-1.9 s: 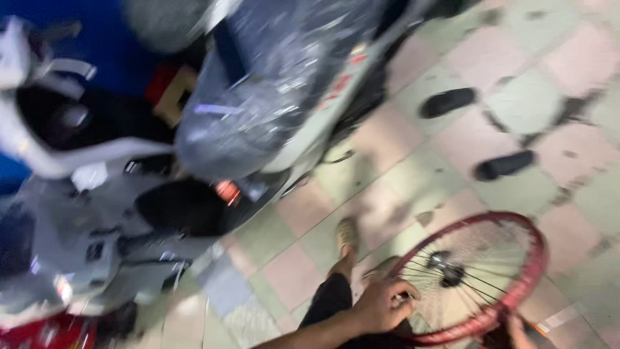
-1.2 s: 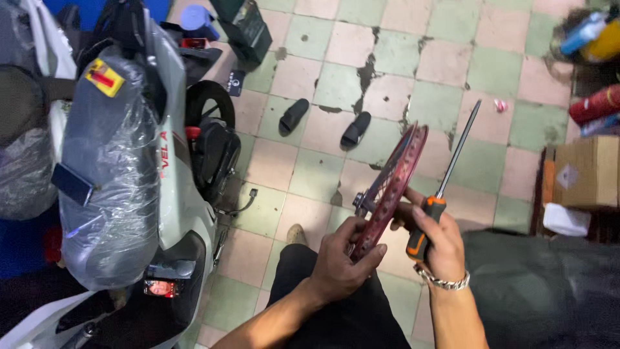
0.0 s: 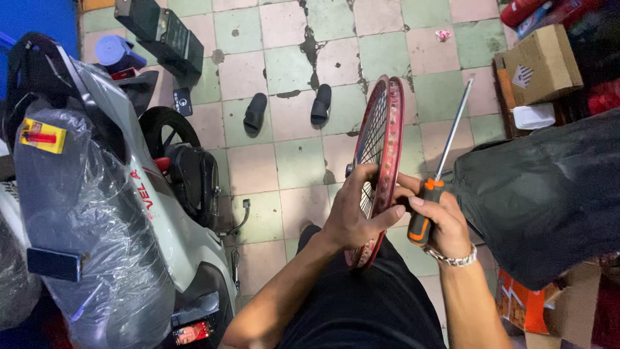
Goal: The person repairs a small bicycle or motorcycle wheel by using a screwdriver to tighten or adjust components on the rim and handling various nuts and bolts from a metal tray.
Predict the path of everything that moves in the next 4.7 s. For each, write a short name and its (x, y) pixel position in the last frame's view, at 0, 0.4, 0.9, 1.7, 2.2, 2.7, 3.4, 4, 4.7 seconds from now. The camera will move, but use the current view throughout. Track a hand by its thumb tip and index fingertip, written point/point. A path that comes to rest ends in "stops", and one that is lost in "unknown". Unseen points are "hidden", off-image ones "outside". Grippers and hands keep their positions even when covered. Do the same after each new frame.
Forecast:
red spoked wheel rim: (376, 171) (355, 169) (344, 169) (339, 170) (339, 171) (332, 172) (318, 175) stops
orange and black screwdriver: (436, 179) (455, 208) (448, 261) (425, 256) (422, 253) (423, 256) (409, 248) (401, 237) (399, 240)
left hand: (399, 214)/(381, 173) (382, 217)/(365, 190) (372, 209)/(358, 182) (364, 208)/(353, 182) (365, 210)/(353, 184) (359, 211)/(346, 184) (347, 208)/(333, 182) stops
right hand: (416, 200)/(393, 175) (446, 234)/(453, 207) (473, 299)/(480, 272) (445, 286)/(454, 263) (446, 281)/(448, 261) (448, 276)/(452, 260) (433, 274)/(440, 253) (423, 263)/(431, 241) (419, 267)/(426, 242)

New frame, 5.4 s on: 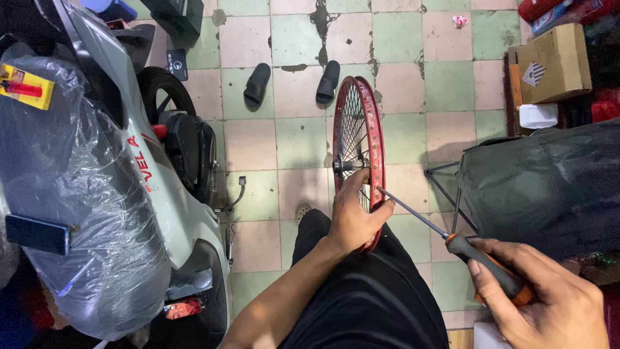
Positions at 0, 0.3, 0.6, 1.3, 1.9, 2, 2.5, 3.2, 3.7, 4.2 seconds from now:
red spoked wheel rim: (358, 163) (361, 163) (365, 163) (367, 166) (370, 166) (370, 167) (370, 169) (375, 170) (360, 160) (285, 162)
orange and black screwdriver: (450, 239) (448, 237) (453, 235) (455, 236) (455, 236) (456, 237) (455, 239) (451, 242) (423, 242) (363, 221)
left hand: (391, 202)/(376, 173) (392, 202)/(378, 174) (397, 203)/(382, 173) (397, 202)/(382, 176) (399, 203)/(384, 176) (399, 204)/(385, 176) (399, 203)/(385, 177) (405, 209)/(391, 180) (393, 215)/(381, 184) (333, 206)/(315, 179)
right hand: (476, 268)/(484, 242) (472, 265)/(484, 241) (475, 263)/(487, 240) (480, 265)/(490, 238) (481, 266)/(489, 236) (482, 265)/(489, 237) (479, 267)/(485, 238) (467, 269)/(469, 239) (445, 278)/(432, 239) (376, 244)/(376, 215)

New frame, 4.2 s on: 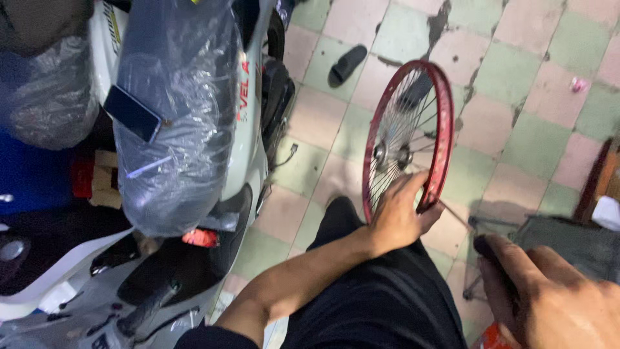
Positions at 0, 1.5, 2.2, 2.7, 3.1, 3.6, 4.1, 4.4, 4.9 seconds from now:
red spoked wheel rim: (407, 147) outside outside outside outside outside outside outside outside
orange and black screwdriver: (479, 238) outside outside outside outside outside outside outside outside
left hand: (438, 210)/(431, 177) outside outside outside outside outside outside outside outside
right hand: (488, 266)/(496, 238) outside outside outside outside outside outside outside outside

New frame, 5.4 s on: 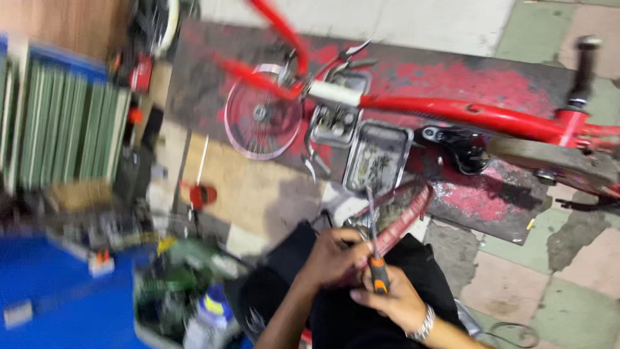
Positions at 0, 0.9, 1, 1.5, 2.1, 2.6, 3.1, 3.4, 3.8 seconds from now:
red spoked wheel rim: (380, 233) (405, 254) (407, 243) (397, 230) (369, 239) (358, 226) (359, 220) (360, 224) (364, 227)
orange and black screwdriver: (376, 258) (402, 293) (412, 280) (404, 255) (389, 253) (396, 187) (389, 165) stops
left hand: (371, 245)/(364, 257) (413, 270)/(411, 266) (411, 261)/(410, 257) (399, 232)/(397, 233) (376, 240)/(374, 234) (368, 222)/(366, 220) (367, 217)/(366, 214) (363, 198)/(362, 195) (368, 168)/(364, 163)
right hand: (353, 295)/(378, 292) (384, 273)/(390, 281) (388, 266)/(393, 271) (386, 242)/(385, 248) (372, 252)/(373, 254) (378, 199)/(388, 199) (365, 225)/(381, 215) (355, 231)/(373, 224) (360, 232)/(371, 229)

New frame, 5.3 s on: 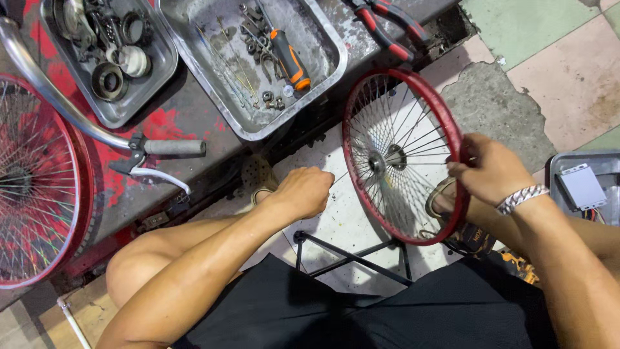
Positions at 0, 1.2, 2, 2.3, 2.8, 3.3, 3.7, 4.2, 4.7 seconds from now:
red spoked wheel rim: (404, 157) (410, 152) (406, 152) (406, 152) (382, 152) (382, 166) (385, 168) (387, 162) (383, 157)
thin metal spoke: (340, 178) (358, 168) (359, 167) (362, 165) (359, 162) (372, 167) (384, 171) (398, 175) (391, 172)
left hand: (322, 190)/(321, 190) (340, 179)/(346, 173) (341, 178)/(347, 173) (336, 177)/(350, 169) (334, 164)/(348, 163) (349, 162)/(356, 159) (374, 211)/(377, 193) (389, 218)/(380, 212) (382, 205)/(372, 196)
right hand: (451, 167)/(456, 150) (457, 155)/(469, 135) (451, 156)/(457, 138) (449, 156)/(453, 135) (430, 152)/(415, 147) (390, 184)/(385, 164) (381, 183)/(390, 177) (420, 184)/(422, 180) (398, 172)/(388, 181)

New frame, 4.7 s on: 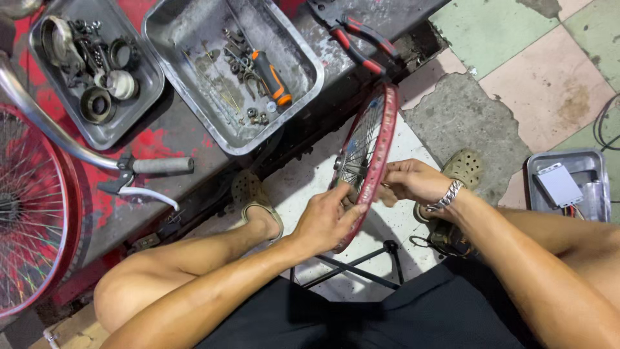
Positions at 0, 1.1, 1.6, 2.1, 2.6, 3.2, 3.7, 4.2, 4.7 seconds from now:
red spoked wheel rim: (364, 163) (373, 155) (376, 150) (371, 146) (363, 153) stops
thin metal spoke: (373, 177) (382, 162) (384, 152) hidden hidden hidden hidden hidden hidden
left hand: (365, 209)/(356, 201) (367, 263)/(365, 237) (363, 189)/(371, 177) (394, 182)/(381, 166) (386, 185)/(374, 151) (384, 183)/(373, 161) (383, 182)/(373, 163) (386, 196)/(373, 184) (380, 189)/(369, 176)
right hand: (380, 177)/(372, 187) (407, 154)/(397, 151) (408, 153)/(397, 149) (390, 162)/(380, 152) (377, 158)/(368, 152) (372, 156)/(364, 151) (376, 158)/(365, 152) (374, 157)/(364, 152) (374, 166)/(365, 159)

